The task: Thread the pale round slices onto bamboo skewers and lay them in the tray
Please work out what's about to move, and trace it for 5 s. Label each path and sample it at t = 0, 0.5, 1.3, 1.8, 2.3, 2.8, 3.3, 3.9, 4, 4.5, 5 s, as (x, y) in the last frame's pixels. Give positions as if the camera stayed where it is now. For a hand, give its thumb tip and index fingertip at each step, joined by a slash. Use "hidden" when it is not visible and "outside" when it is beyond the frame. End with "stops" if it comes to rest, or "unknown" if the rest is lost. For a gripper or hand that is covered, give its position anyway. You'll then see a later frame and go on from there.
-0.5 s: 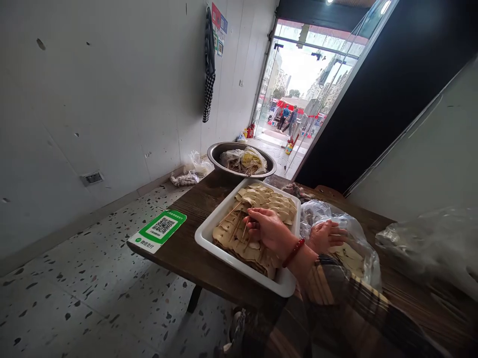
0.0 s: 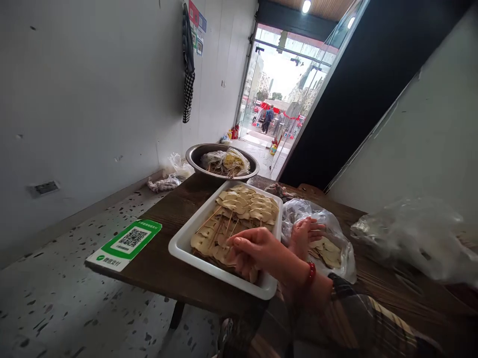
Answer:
thin bamboo skewer: hidden hidden hidden hidden hidden (330, 233) (320, 228) (324, 227) (327, 226) (337, 225) (341, 222)
pale round slice: hidden hidden hidden hidden hidden hidden (320, 237) (323, 235) (326, 234) (330, 231) (330, 222)
right hand: (229, 240)/(228, 248) (346, 242)/(333, 243) (371, 272)/(362, 265) (367, 269)/(362, 273) (375, 261)/(367, 259) (335, 234)/(329, 236) (324, 232)/(317, 233) (330, 234)/(323, 233) (334, 232)/(327, 231) (347, 228)/(337, 226) (350, 228)/(343, 227)

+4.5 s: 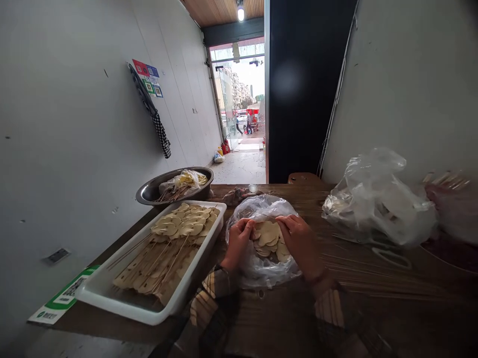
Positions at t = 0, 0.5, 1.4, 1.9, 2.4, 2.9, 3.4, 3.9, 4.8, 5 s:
thin bamboo skewer: (272, 220) (275, 216) (274, 221) (273, 224) (272, 225) (268, 231) (272, 225) stops
pale round slice: (266, 229) (266, 219) (266, 227) (261, 224) stops
left hand: (255, 220)/(256, 225) (258, 223)/(259, 225) (263, 228)/(264, 230) (259, 224)/(260, 223) (260, 226)/(259, 224) (257, 222)/(256, 223) (258, 224)/(255, 223) stops
right hand: (279, 221)/(274, 220) (283, 219)/(280, 219) (280, 223)/(276, 223) (278, 226)/(275, 226) (278, 227)/(275, 227) (274, 233)/(271, 236) (278, 229)/(274, 229) stops

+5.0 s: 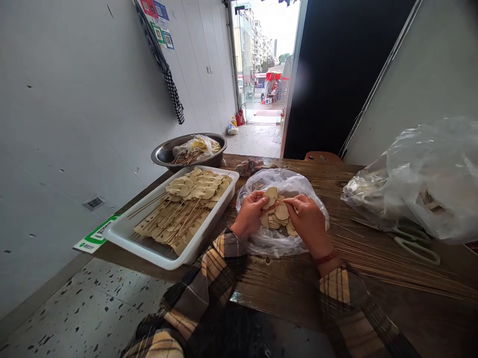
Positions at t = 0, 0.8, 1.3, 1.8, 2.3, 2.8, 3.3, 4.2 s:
thin bamboo skewer: (282, 200) (280, 201) (280, 202) (279, 201) (279, 199) (281, 199) (287, 196) (294, 194)
pale round slice: (270, 196) (270, 196) (273, 197) (273, 196) (278, 201) (280, 202) (283, 199) (288, 200)
pale round slice: hidden hidden hidden hidden (265, 189) (269, 192) (280, 193) (286, 190)
left hand: (272, 198)/(267, 196) (272, 198)/(272, 197) (274, 199)/(272, 197) (276, 199)/(274, 196) (268, 191)/(268, 196) (272, 193)/(273, 199) (275, 195)/(276, 198) (280, 209)/(281, 213)
right hand: (287, 204)/(282, 203) (285, 204)/(280, 204) (285, 205)/(280, 206) (282, 203)/(277, 204) (284, 201)/(280, 203) (284, 201)/(281, 206) (289, 199)/(285, 202) (297, 195)/(293, 196)

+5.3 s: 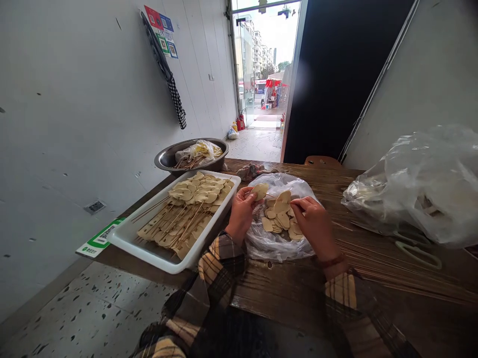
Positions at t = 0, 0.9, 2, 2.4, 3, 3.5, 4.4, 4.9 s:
pale round slice: (259, 191) (263, 191) (261, 193) (263, 194) (264, 194) (271, 196) (268, 194) (267, 193)
left hand: (258, 193)/(253, 190) (261, 194)/(257, 193) (260, 193)/(257, 193) (262, 194)/(258, 194) (264, 196)/(259, 194) (269, 199)/(264, 198) (273, 199)/(270, 200) (271, 196)/(273, 193)

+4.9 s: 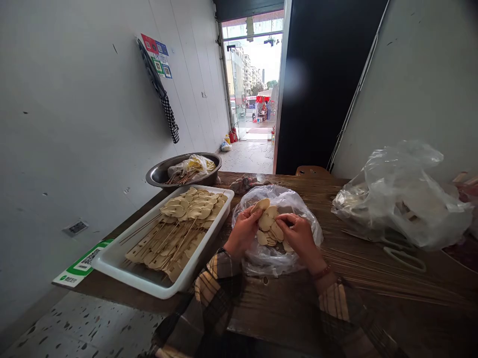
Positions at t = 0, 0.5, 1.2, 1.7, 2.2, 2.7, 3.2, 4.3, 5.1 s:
thin bamboo skewer: (273, 218) (275, 217) (274, 219) (283, 212) (288, 209) (286, 209) (286, 210) (287, 210) (282, 214)
pale round slice: (270, 221) (270, 218) (270, 222) (278, 217) (282, 213) (281, 213) (281, 212) (282, 211) (276, 216)
pale round slice: (269, 214) (265, 210) (271, 213) (279, 208) (283, 205) (282, 205) (283, 205) (283, 204) (278, 209)
pale round slice: (261, 207) (255, 203) (262, 208) (272, 201) (277, 198) (275, 199) (276, 198) (276, 198) (270, 204)
pale round slice: hidden hidden hidden hidden hidden (275, 235) (266, 213) (266, 216) (249, 204)
left hand: (264, 210)/(267, 207) (257, 206)/(258, 202) (266, 211)/(268, 209) (259, 206)/(260, 205) (277, 235)/(285, 231) (277, 232)/(283, 231) (265, 213)/(264, 212) (262, 216)/(261, 215) (249, 206)/(244, 206)
right hand: (278, 219)/(275, 221) (280, 219)/(276, 221) (278, 221)/(275, 225) (287, 214)/(285, 216) (292, 211)/(289, 213) (290, 211)/(287, 213) (291, 211)/(288, 213) (291, 212)/(288, 214) (286, 216)/(284, 218)

